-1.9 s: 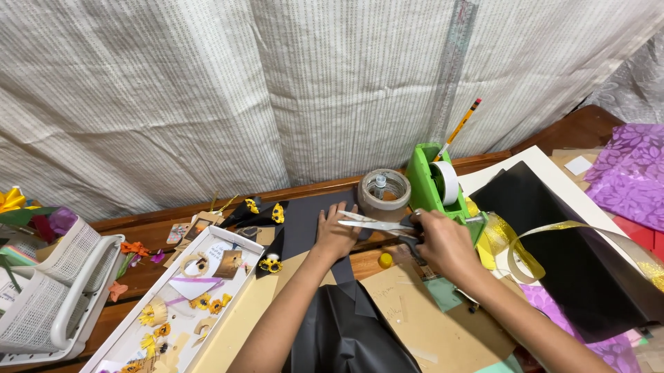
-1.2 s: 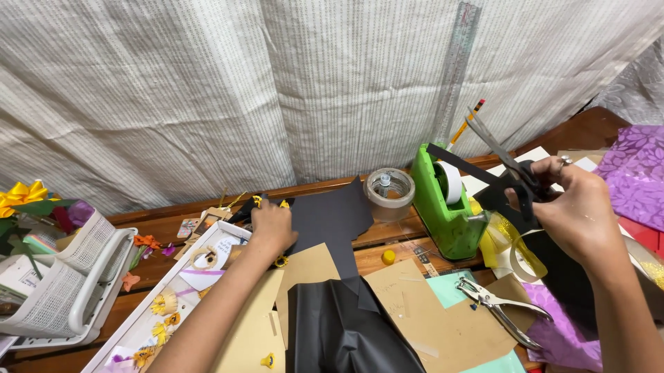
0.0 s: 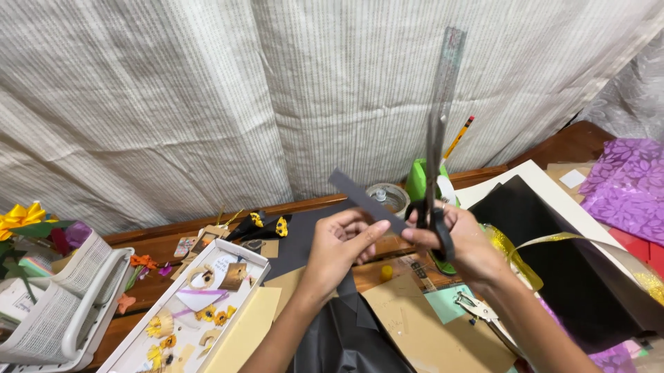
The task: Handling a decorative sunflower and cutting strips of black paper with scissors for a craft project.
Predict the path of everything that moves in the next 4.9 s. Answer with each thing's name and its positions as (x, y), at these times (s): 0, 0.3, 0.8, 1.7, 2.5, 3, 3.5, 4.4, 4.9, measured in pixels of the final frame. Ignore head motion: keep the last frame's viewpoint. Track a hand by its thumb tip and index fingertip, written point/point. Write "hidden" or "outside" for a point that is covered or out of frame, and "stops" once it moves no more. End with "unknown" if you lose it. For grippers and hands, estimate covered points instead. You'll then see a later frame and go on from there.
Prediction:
black-handled scissors: (432, 189) (431, 203) (490, 264) (445, 305) (434, 285) (404, 294) (409, 294) (401, 301) (403, 299)
long black paper strip: (369, 204) (367, 211) (370, 251) (390, 272) (362, 221) (377, 229) (380, 231) (363, 220) (366, 217)
left hand: (384, 226)/(383, 219) (353, 221)/(383, 225) (363, 265)/(376, 234) (379, 291)/(399, 259) (362, 243)/(355, 202) (377, 251)/(370, 208) (378, 253)/(370, 210) (363, 243)/(353, 203) (369, 247)/(356, 204)
right hand: (401, 234)/(408, 225) (407, 242)/(419, 225) (519, 313)/(464, 291) (466, 341)/(459, 332) (442, 321)/(425, 300) (403, 326)/(383, 304) (406, 328)/(385, 306) (397, 338)/(384, 318) (397, 336)/(388, 319)

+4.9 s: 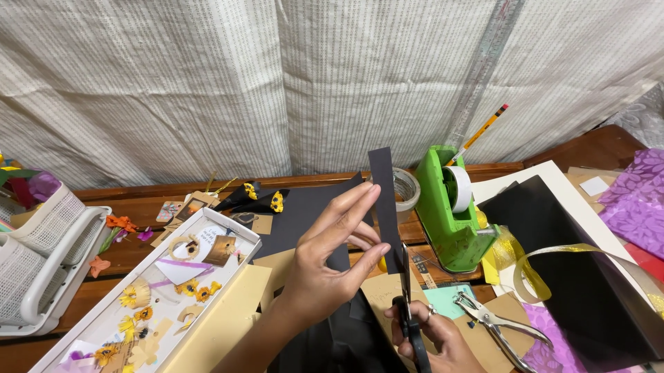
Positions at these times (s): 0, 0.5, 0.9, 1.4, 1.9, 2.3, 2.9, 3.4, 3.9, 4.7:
black-handled scissors: (406, 298) (404, 294) (410, 288) (426, 292) (423, 283) (412, 291) (412, 280) (394, 291) stops
long black paper strip: (387, 210) (386, 210) (397, 219) (421, 241) (403, 229) (399, 249) (406, 252) (393, 241) (404, 249) (382, 246)
left hand: (385, 246)/(378, 194) (386, 248)/(380, 194) (395, 256)/(391, 201) (416, 277)/(416, 223) (399, 264)/(399, 204) (367, 284)/(418, 230) (373, 272)/(396, 213) (376, 251)/(373, 232) (381, 255)/(374, 246) (373, 278)/(379, 230)
right hand: (395, 338)/(386, 317) (395, 335)/(388, 316) (397, 332)/(389, 312) (408, 323)/(400, 299) (413, 330)/(397, 299) (409, 338)/(391, 308) (408, 331)/(393, 302) (395, 335)/(383, 312) (396, 334)/(383, 314) (402, 334)/(390, 314)

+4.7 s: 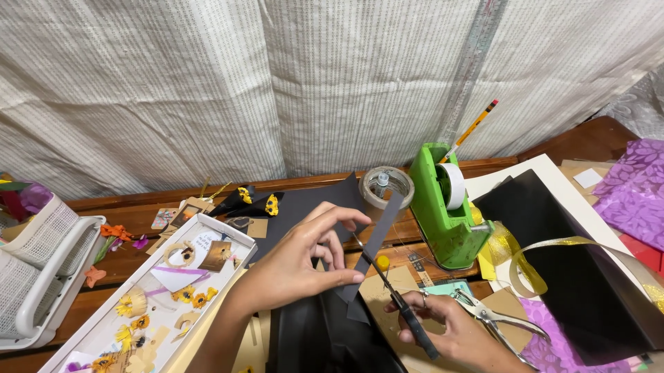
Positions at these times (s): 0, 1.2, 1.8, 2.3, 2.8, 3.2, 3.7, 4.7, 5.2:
black-handled scissors: (390, 290) (402, 308) (469, 236) (454, 246) (458, 237) (390, 306) (395, 292) (416, 253) (378, 243)
long black paper strip: (373, 246) (375, 263) (394, 337) (422, 306) (329, 241) (333, 242) (305, 238) (310, 249) (311, 251)
short black paper offcut: hidden hidden (430, 307) (427, 318) (421, 317) stops
glossy black wrapping sheet: (330, 336) (330, 336) (330, 336) (330, 336) (330, 336) (330, 336) (353, 317) (375, 306) (360, 309)
left hand: (365, 277)/(370, 229) (356, 290)/(387, 260) (403, 334)/(436, 312) (430, 306)/(429, 310) (335, 245)/(338, 252) (325, 250)/(323, 255) (301, 252)/(294, 246) (316, 264)/(308, 240) (314, 266)/(308, 244)
right hand: (398, 332)/(386, 313) (413, 349)/(424, 342) (436, 277)/(439, 267) (421, 281)/(427, 270) (431, 266)/(432, 258) (378, 335)/(391, 315) (399, 316)/(401, 315) (417, 275)/(413, 265) (387, 264)/(393, 251)

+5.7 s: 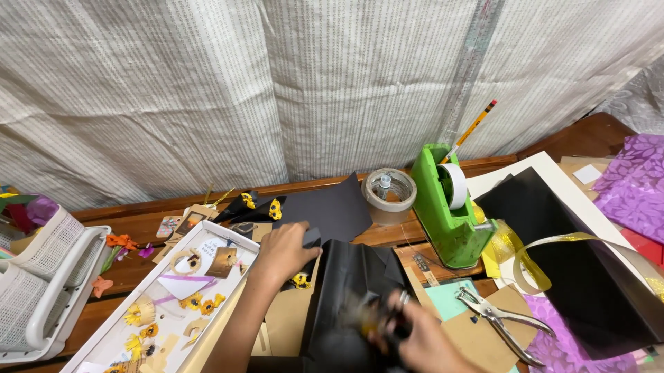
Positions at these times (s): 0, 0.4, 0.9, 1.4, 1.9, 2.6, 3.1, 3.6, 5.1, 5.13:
black-handled scissors: (378, 317) (392, 353) (375, 325) (407, 289) stops
long black paper strip: (310, 236) (315, 225) (345, 225) (371, 250) (368, 257) stops
small yellow cap: (368, 327) (400, 344) (370, 347) stops
left hand: (320, 251)/(307, 232) (328, 234)/(313, 238) (345, 222)/(351, 236) (381, 248)/(387, 254) (387, 265)/(389, 268) (387, 264)/(389, 270) (387, 262)/(392, 269) (387, 260)/(389, 271) stops
right hand: (382, 301)/(376, 306) (408, 350)/(394, 343) (378, 350)/(380, 315) (419, 337)/(393, 313) (413, 334)/(395, 314) (413, 330)/(398, 314) (417, 333)/(399, 313) (412, 335)/(401, 315) stops

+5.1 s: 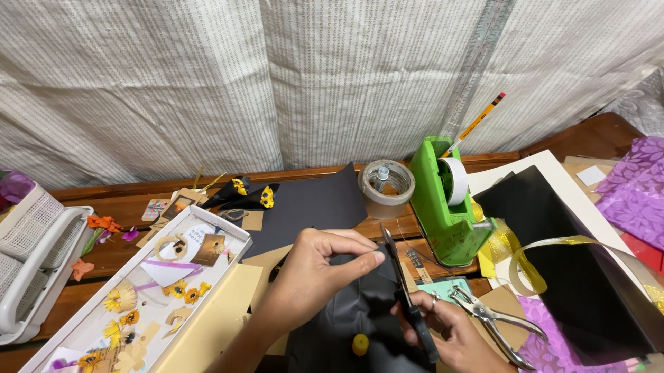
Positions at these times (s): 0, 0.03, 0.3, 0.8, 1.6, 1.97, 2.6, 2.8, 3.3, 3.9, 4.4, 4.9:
left hand: (383, 256)/(380, 271) (383, 255)/(381, 270) (382, 255)/(378, 271) (381, 253)/(378, 267) (387, 258)/(388, 265) (387, 257)/(387, 265) (387, 257)/(382, 269) (386, 256)/(383, 270) (386, 256)/(383, 268) (387, 256)/(382, 268) (386, 255)/(384, 267) (388, 254)/(389, 258)

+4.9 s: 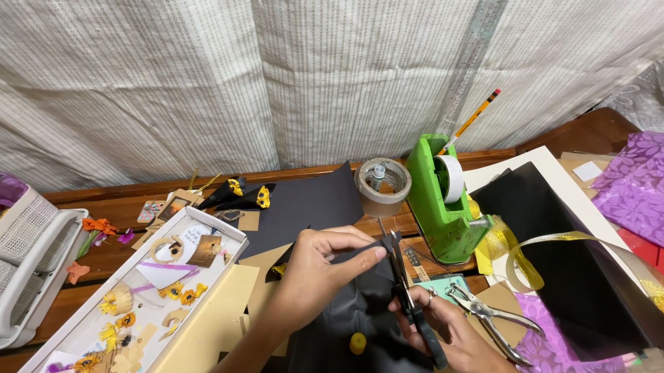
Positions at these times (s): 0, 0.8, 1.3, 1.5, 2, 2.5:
black-handled scissors: (400, 281) (399, 276) (404, 273) (395, 262) (362, 224) (371, 234)
long black paper strip: (363, 248) (361, 252) (358, 247) (357, 230) (323, 201) (321, 205)
left hand: (384, 252)/(385, 256) (384, 252)/(383, 261) (383, 247)/(382, 256) (373, 232)/(373, 232) (354, 201)/(347, 188) (338, 203)/(345, 205)
right hand: (402, 331)/(392, 312) (402, 330)/(390, 312) (402, 325)/(392, 308) (398, 310)/(382, 287) (361, 278)/(340, 253) (371, 292)/(353, 261)

